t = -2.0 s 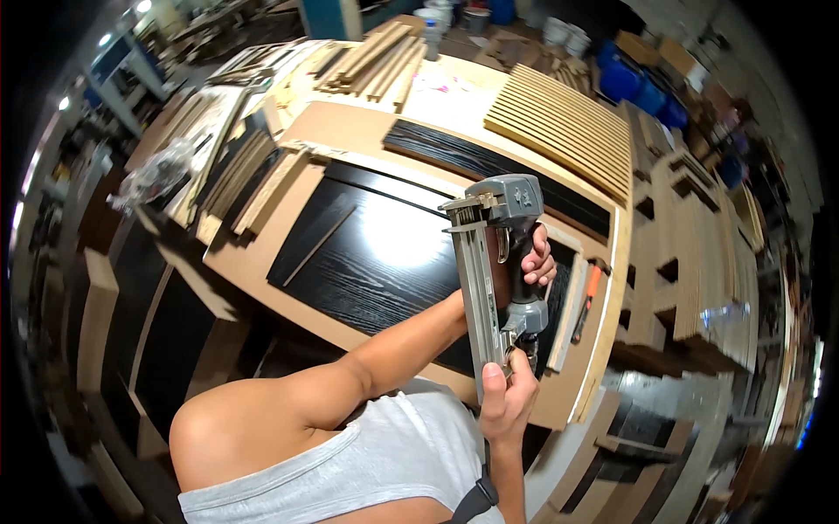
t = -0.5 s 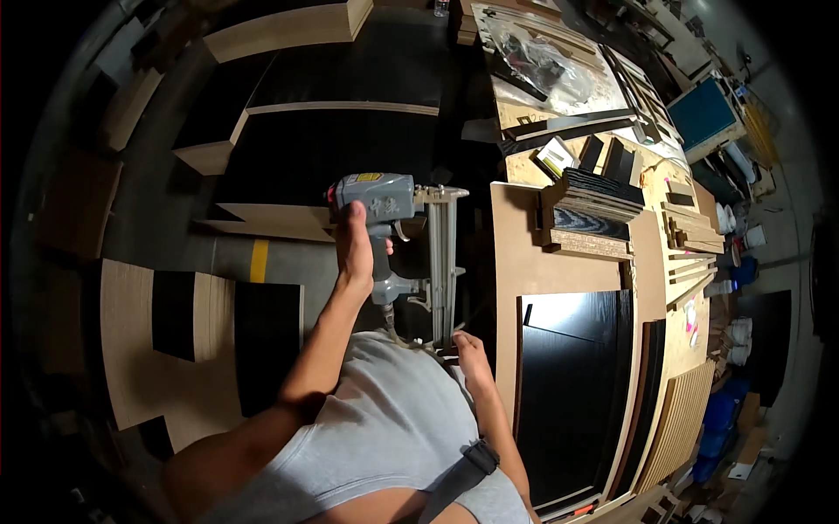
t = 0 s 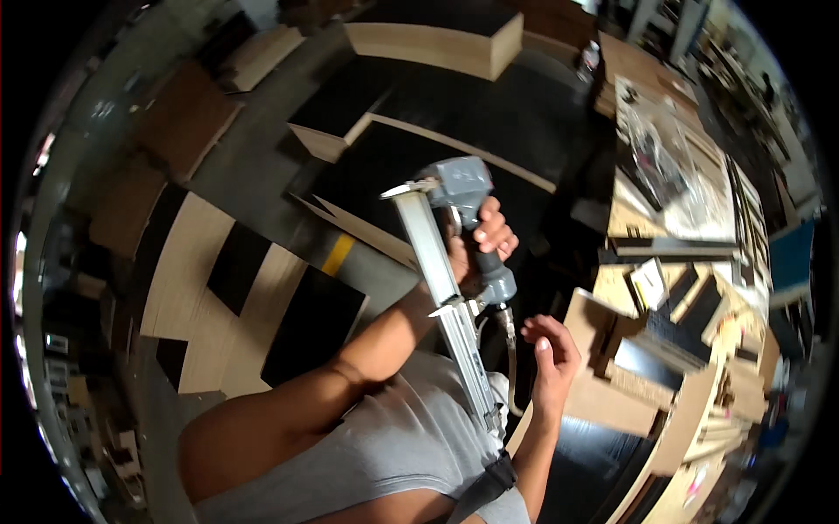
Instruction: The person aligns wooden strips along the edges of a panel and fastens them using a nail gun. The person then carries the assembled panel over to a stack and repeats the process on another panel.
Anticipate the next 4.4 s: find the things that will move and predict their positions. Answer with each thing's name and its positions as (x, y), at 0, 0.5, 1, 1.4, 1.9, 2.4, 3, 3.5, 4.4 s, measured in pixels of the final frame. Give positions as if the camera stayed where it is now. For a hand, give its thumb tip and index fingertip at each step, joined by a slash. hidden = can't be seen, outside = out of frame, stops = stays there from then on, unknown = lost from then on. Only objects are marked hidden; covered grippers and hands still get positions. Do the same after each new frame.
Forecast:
gray pneumatic nail gun: (459, 236) (498, 185) (450, 195) (425, 222) (435, 218) (531, 190) (548, 193) (520, 262) (516, 360)
yellow strip of nails: hidden hidden hidden hidden (653, 270) (652, 262) (499, 209) (465, 237) (506, 310)
left hand: (452, 211)/(483, 221) (503, 154)/(517, 167) (452, 160)/(461, 170) (424, 172)/(434, 186) (439, 172)/(443, 185) (534, 166)/(547, 170) (501, 291)/(511, 287) (471, 314)/(487, 328) (568, 335)/(577, 344)
right hand: (540, 337)/(538, 319) (567, 269)/(563, 253) (657, 252)/(657, 245) (630, 293)/(638, 295) (640, 282)/(645, 285) (657, 255)/(656, 239) (510, 196)/(514, 185) (461, 265)/(476, 238) (370, 491)/(442, 462)

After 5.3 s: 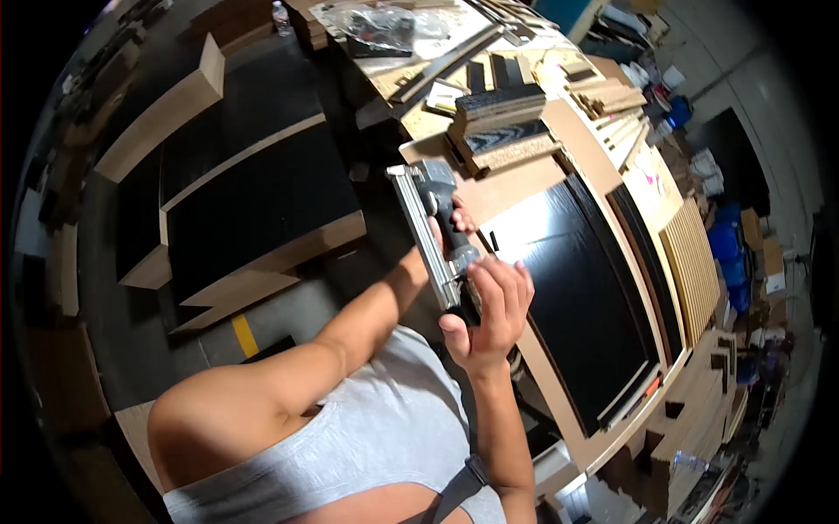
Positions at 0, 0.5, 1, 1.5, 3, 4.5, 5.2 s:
gray pneumatic nail gun: (437, 220) (525, 290) (572, 359) (577, 325) (584, 224) (587, 216) (587, 204)
short black wooden strip: (530, 225) (530, 225) (530, 225) (528, 210) (549, 201) stops
left hand: (430, 197)/(461, 205) (528, 286)/(509, 287) (572, 343)/(571, 333) (537, 237)/(548, 232) (557, 203)/(555, 195) stops
right hand: (432, 307)/(468, 266) (475, 323)/(526, 299) (543, 352)/(547, 350) (558, 341)/(571, 327) (579, 224)/(578, 227) (582, 216)/(579, 218) (584, 206)/(578, 208)

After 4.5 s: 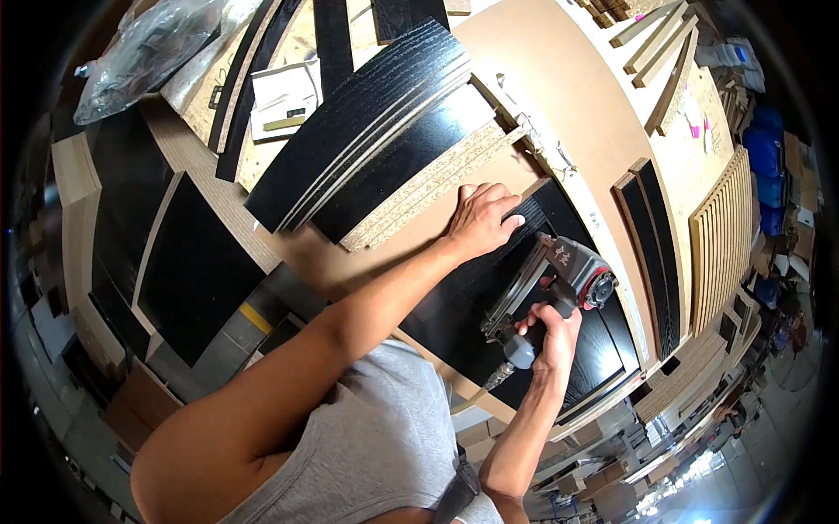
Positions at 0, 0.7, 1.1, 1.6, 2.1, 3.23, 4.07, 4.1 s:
gray pneumatic nail gun: (552, 291) (558, 271) (556, 269) (538, 307) (488, 367) (481, 351) (492, 325) (492, 325)
short black wooden strip: (498, 246) (496, 246) (493, 246) (491, 243) (475, 262) (467, 270) stops
left hand: (519, 220)/(518, 201) (519, 219)/(518, 201) (520, 216)/(519, 200) (522, 214)/(520, 196) (425, 297)/(423, 279) (421, 299)/(417, 293) stops
right hand: (538, 307)/(541, 283) (545, 290)/(543, 270) (543, 288)/(541, 272) (518, 323)/(518, 319) (464, 379)/(470, 365) (466, 370)/(472, 349) (480, 340)/(483, 320) (480, 341)/(483, 321)

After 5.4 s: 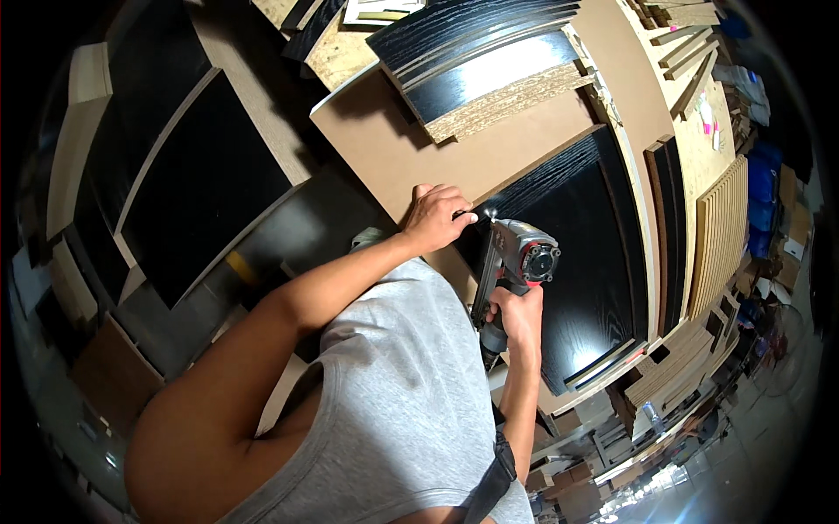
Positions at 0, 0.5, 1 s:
gray pneumatic nail gun: (514, 269) (533, 332) (574, 402)
left hand: (473, 219)/(467, 213) (466, 212)/(459, 206) (433, 174)/(424, 167)
right hand: (495, 293)/(496, 285) (514, 344)/(519, 334) (562, 402)/(565, 400)

